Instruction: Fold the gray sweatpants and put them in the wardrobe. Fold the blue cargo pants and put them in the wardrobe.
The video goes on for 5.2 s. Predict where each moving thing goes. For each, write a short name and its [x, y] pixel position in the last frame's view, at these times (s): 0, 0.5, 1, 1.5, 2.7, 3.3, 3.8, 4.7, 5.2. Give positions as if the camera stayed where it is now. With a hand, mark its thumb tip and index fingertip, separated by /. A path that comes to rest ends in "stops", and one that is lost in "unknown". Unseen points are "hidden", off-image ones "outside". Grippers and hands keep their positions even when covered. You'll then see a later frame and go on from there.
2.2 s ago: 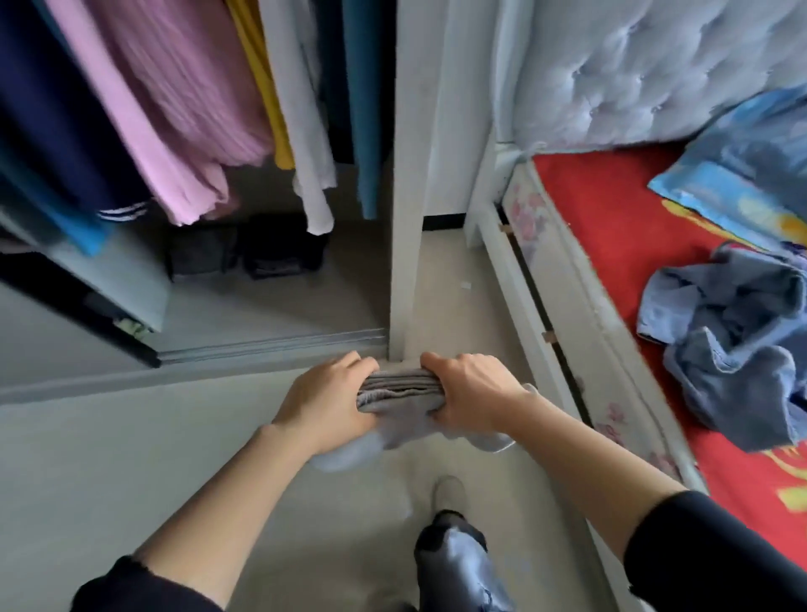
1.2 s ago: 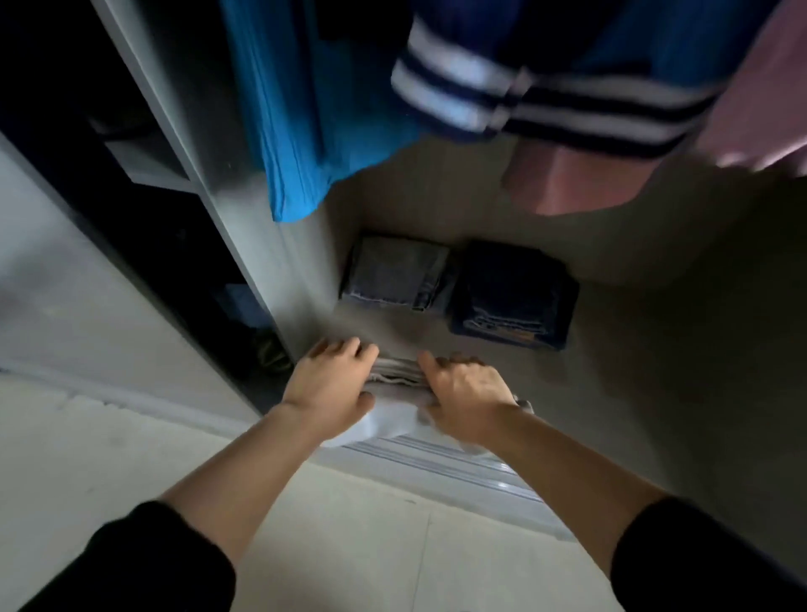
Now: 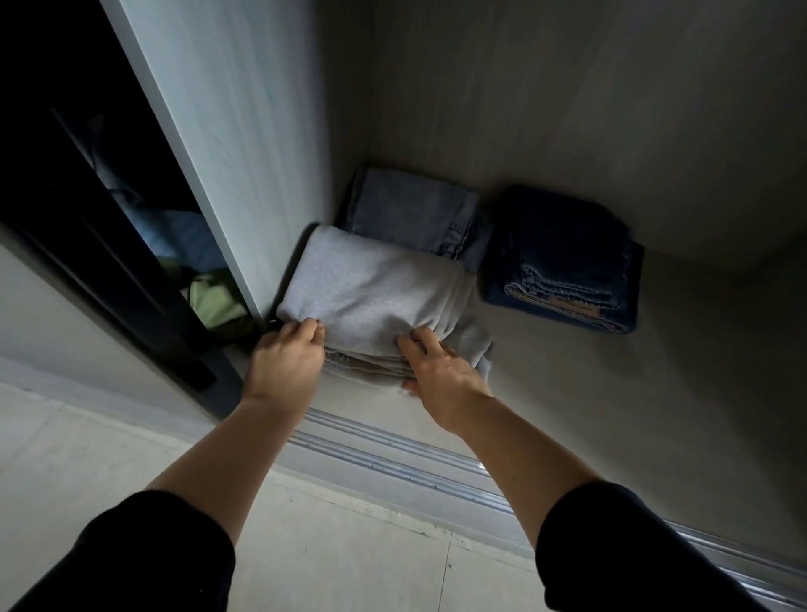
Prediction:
gray sweatpants: [378, 303] [372, 325] [372, 325] [372, 325] hidden hidden hidden hidden hidden
left hand: [295, 365]/[301, 349] [356, 400]/[373, 338] unknown
right hand: [411, 382]/[399, 333] [481, 414]/[478, 338] unknown

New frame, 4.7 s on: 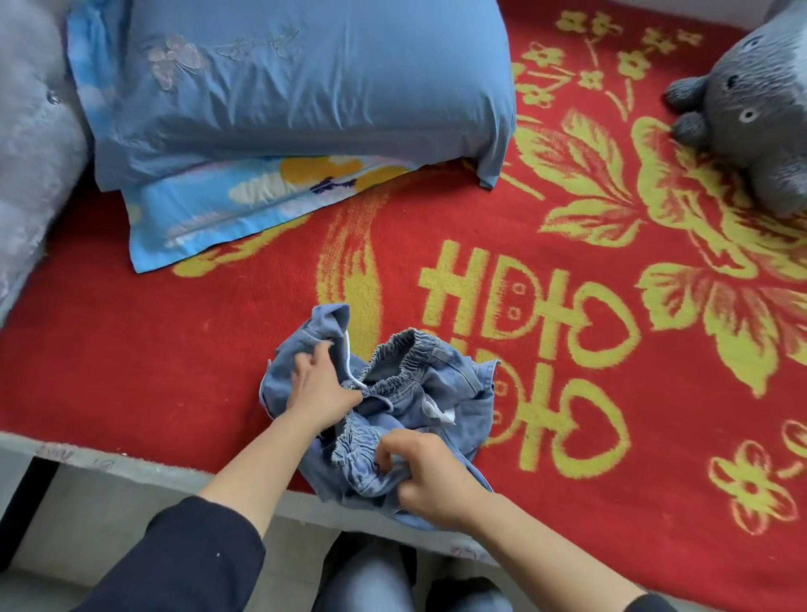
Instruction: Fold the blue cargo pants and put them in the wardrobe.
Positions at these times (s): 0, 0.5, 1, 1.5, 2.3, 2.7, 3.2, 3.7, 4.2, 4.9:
blue cargo pants: [385, 410] [424, 430] [583, 454] outside outside outside hidden outside [611, 425] [565, 411]
left hand: [360, 396]/[334, 356] [406, 374]/[419, 373] [576, 407]/[602, 391] unknown
right hand: [411, 478]/[386, 470] [598, 519]/[588, 501] outside unknown

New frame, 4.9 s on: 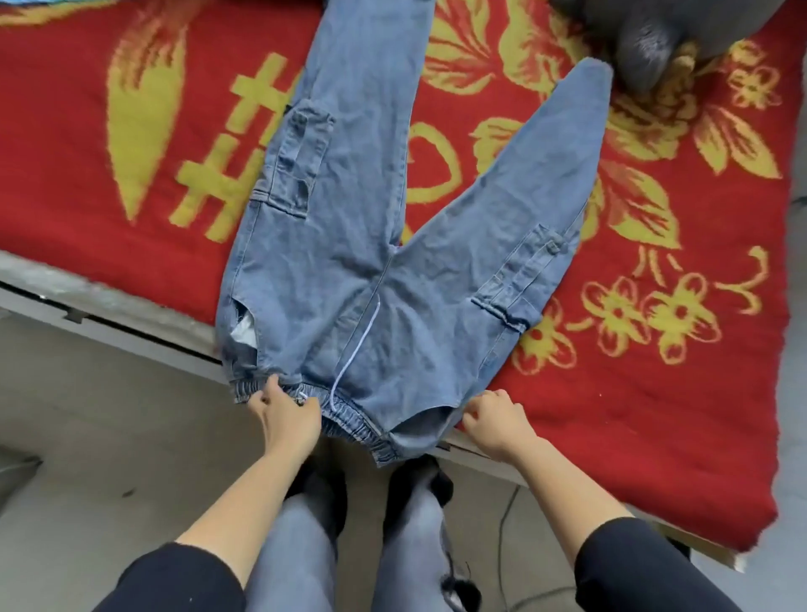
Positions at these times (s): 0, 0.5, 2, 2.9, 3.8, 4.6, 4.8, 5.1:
blue cargo pants: [391, 265] [391, 266] [365, 242] [324, 185] [356, 158] [355, 120] stops
left hand: [309, 400]/[278, 378] [478, 410]/[456, 366] [339, 347]/[353, 345] [240, 317]/[234, 319] [328, 117]/[315, 100] [305, 98]/[297, 104] stops
right hand: [472, 409]/[473, 423] [550, 319]/[542, 323] [458, 218]/[479, 221] [306, 222]/[307, 184] [448, 103]/[445, 111] [352, 16]/[370, 23] outside [349, 21]/[350, 4]

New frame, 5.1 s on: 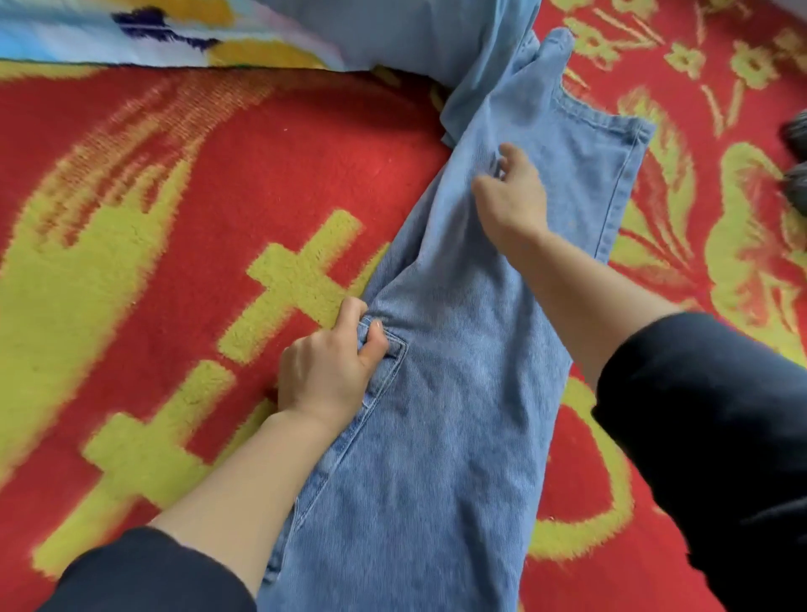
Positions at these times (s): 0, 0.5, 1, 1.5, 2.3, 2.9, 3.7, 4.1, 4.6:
blue cargo pants: [460, 366] [414, 467] [375, 568] outside outside outside [456, 501] [453, 480] [475, 598]
left hand: [374, 321]/[357, 320] [344, 420]/[329, 350] outside outside outside [463, 397]/[488, 462] outside/[430, 585] outside/[361, 611] outside
right hand: [487, 186]/[491, 152] [411, 454]/[425, 394] outside outside outside [705, 522]/[660, 548] outside/[490, 592] outside outside

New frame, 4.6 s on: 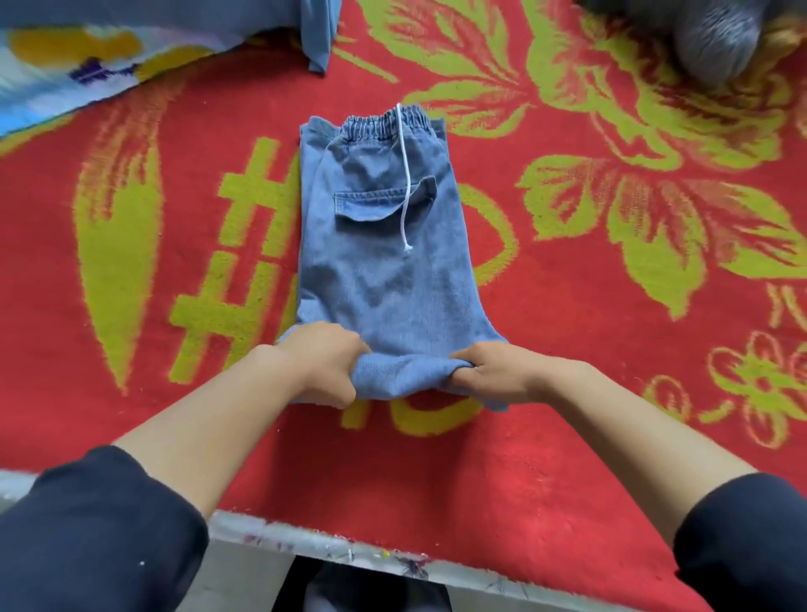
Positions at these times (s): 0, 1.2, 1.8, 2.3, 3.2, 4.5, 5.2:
blue cargo pants: [391, 271] [383, 357] [378, 364] [366, 425] outside outside outside
left hand: [338, 385]/[358, 370] [332, 296]/[342, 268] [364, 307]/[341, 270] [334, 388]/[328, 338] outside outside outside
right hand: [450, 373]/[467, 389] [423, 273]/[426, 263] [392, 313]/[393, 278] [387, 352]/[395, 343] outside outside outside

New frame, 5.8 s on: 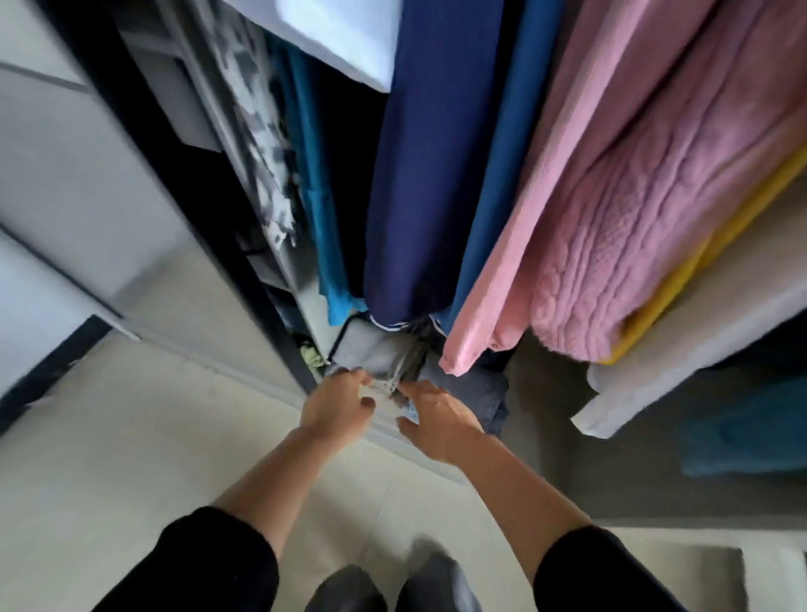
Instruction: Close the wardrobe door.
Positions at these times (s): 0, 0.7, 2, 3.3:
gray sliding wardrobe door: [126, 215] [126, 215] outside [653, 4]
left hand: [366, 395]/[370, 375] [10, 29]/outside outside/[253, 15] unknown
right hand: [399, 413]/[397, 379] outside outside unknown

